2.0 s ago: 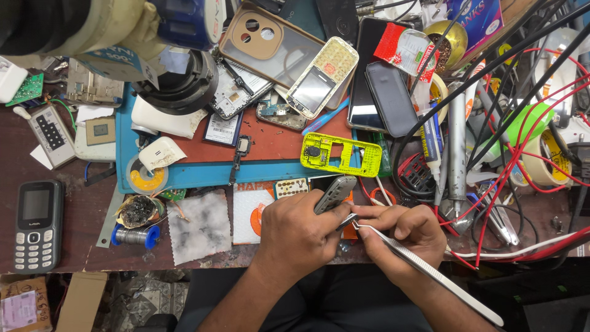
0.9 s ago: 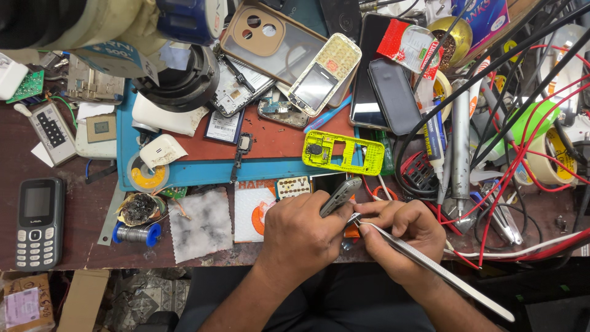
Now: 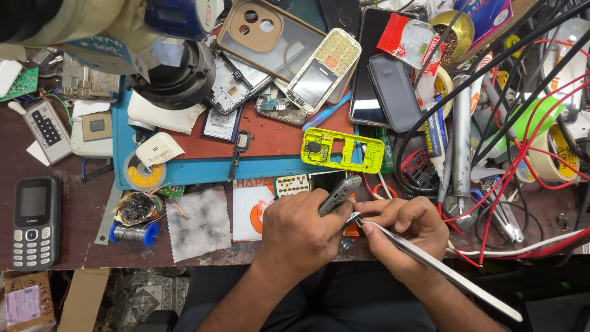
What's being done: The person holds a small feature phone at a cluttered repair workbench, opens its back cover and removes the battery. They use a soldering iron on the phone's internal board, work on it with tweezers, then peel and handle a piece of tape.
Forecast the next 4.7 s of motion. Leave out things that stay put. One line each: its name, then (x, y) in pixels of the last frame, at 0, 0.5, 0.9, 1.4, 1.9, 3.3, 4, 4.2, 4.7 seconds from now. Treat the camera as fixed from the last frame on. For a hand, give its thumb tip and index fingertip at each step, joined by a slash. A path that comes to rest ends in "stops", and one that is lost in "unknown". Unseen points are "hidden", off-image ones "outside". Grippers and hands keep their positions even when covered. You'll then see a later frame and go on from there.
grey feature phone body: (339, 196) (340, 196) (340, 197) (340, 197) (341, 196) (327, 190) (334, 196) (334, 197) (330, 208)
black phone battery: (352, 219) (353, 218) (353, 219) (353, 219) (353, 219) (340, 214) (341, 220) (342, 220) (364, 214)
long metal tweezers: (442, 268) (440, 263) (443, 267) (442, 267) (444, 267) (497, 151) hidden hidden hidden
left hand: (344, 217)/(349, 206) (346, 213)/(346, 208) (345, 217)/(348, 208) (347, 213)/(346, 212) (346, 216)/(348, 209) (345, 216)/(353, 197) (353, 232)/(359, 211) (347, 236)/(356, 205) (297, 245)/(328, 152)
right hand: (369, 227)/(399, 222) (370, 225)/(397, 220) (367, 228)/(393, 217) (367, 228)/(394, 214) (369, 227)/(397, 213) (454, 173)/(449, 165) (357, 234)/(356, 198) (349, 228)/(349, 212) (389, 228)/(375, 209)

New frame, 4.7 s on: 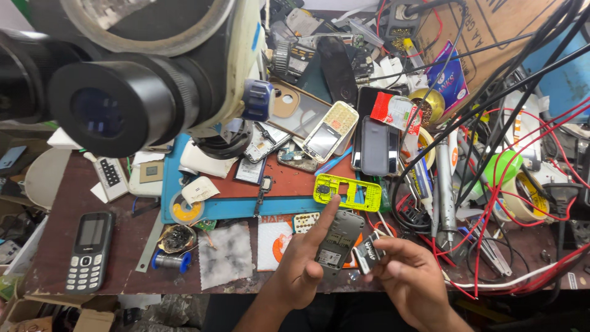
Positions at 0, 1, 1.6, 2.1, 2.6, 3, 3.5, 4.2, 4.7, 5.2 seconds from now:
grey feature phone body: (338, 240) (345, 242) (348, 244) (341, 248) (281, 242) (254, 237) (263, 236) (281, 239) (347, 250) (364, 256)
black phone battery: (369, 253) (377, 250) (348, 254) (346, 262) (291, 254) (263, 246) (273, 247) (291, 250) (346, 271) (357, 268)
left hand: (313, 267)/(335, 195) (313, 269)/(339, 201) (311, 262)/(342, 201) (343, 255)/(350, 221) (276, 239)/(267, 208) (242, 242)/(222, 204) (248, 245)/(233, 205) (275, 250)/(257, 211) (352, 274)/(347, 234) (364, 274)/(367, 234)
right hand: (392, 266)/(379, 248) (372, 259)/(375, 233) (347, 265)/(352, 244) (341, 269)/(362, 261) (317, 318)/(332, 312) (319, 322)/(320, 323) (422, 302)/(436, 293) (430, 287)/(429, 280) (410, 294)/(433, 280) (380, 270)/(400, 254)

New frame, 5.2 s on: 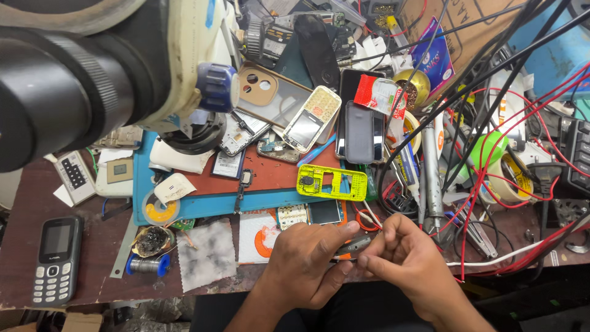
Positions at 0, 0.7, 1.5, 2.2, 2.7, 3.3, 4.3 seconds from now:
grey feature phone body: (351, 245) (351, 235) (326, 219) (322, 223) stops
black phone battery: (344, 258) (355, 246) (356, 245) (355, 244) (352, 250) (343, 242) (353, 230)
left hand: (351, 265)/(353, 224) (352, 255)/(358, 226) (348, 249)/(345, 235) (339, 246)/(347, 236) (336, 252)/(343, 242) (337, 245)/(329, 240) (348, 234)/(339, 226)
right hand: (368, 258)/(387, 241) (361, 258)/(353, 240) (367, 248)/(361, 236) (371, 251)/(382, 208) (367, 257)/(374, 219) (378, 241)/(365, 236) (370, 231)/(367, 214)

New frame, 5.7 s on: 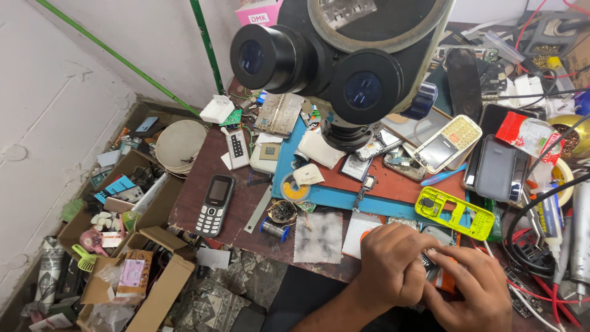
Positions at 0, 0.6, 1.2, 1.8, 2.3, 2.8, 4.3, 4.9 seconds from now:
small photo with white back: (227, 160) (227, 160) (227, 160) (227, 160) (227, 160) (227, 160) (382, 216) (321, 183)
white device with black button panel: (237, 148) (237, 148) (237, 148) (247, 135) (250, 132) (251, 135) (247, 139) (247, 139)
left hand: (419, 253)/(432, 243) (216, 151)/(215, 138) (236, 161)/(232, 152) (245, 159)/(239, 155) (248, 152)/(241, 147) (237, 158)/(220, 145) (358, 222)/(355, 205) (276, 171)/(285, 160)
right hand: (425, 279)/(434, 253) (399, 280)/(416, 250) (236, 246)/(241, 217) (255, 150)/(248, 140) (257, 144)/(256, 139) (256, 149)/(256, 141) (391, 220)/(378, 216) (420, 260)/(430, 247)

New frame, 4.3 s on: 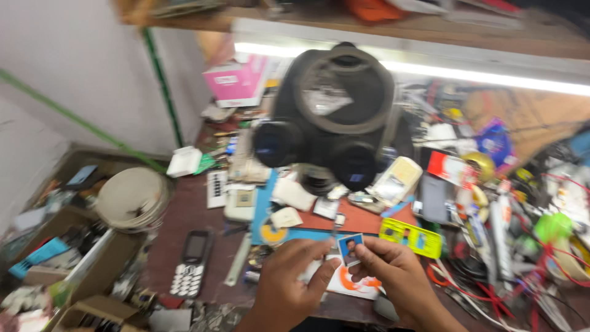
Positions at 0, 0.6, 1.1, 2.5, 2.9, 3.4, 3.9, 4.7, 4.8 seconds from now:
small photo with white back: (351, 249) (294, 226) (249, 207) stops
left hand: (335, 259)/(331, 243) (251, 219)/(259, 208) (264, 229)/(279, 208) (379, 251)/(383, 240) (381, 242)/(384, 236) (371, 251)/(380, 246) (391, 265)/(395, 259) (432, 307)/(399, 309) (433, 308)/(400, 309)
right hand: (358, 251)/(347, 249) (388, 284)/(394, 271) (394, 286)/(386, 273) (391, 276)/(407, 246) (393, 278)/(401, 253) (397, 282)/(404, 251) (392, 284)/(402, 252) (428, 275)/(429, 265) (435, 278)/(431, 266)

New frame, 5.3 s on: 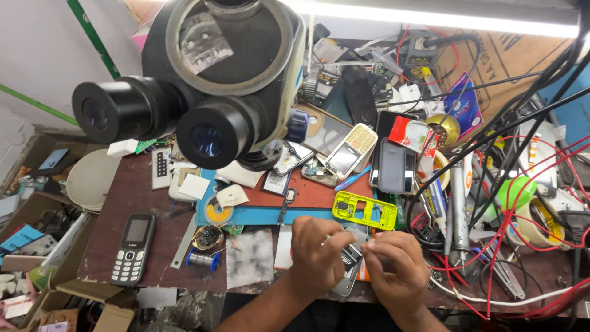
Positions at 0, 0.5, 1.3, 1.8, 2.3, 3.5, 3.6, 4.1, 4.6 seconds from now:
red and silver packet: (412, 136) (412, 136) (412, 136) (412, 136) (412, 136) (411, 130) (398, 138) (392, 158) (392, 158)
left hand: (345, 242)/(352, 236) (354, 243)/(356, 225) (352, 242)/(354, 230) (355, 245)/(363, 231) (355, 247)/(361, 236) (351, 243)/(360, 232) (350, 244)/(359, 232) (356, 243)/(363, 232) (363, 251)/(362, 233)
right hand: (364, 246)/(374, 243) (359, 250)/(363, 242) (357, 252)/(375, 232) (358, 257)/(361, 251) (357, 257)/(362, 254) (431, 146)/(452, 136) (432, 156)/(449, 151) (514, 225)/(531, 217) (577, 256)/(567, 245)

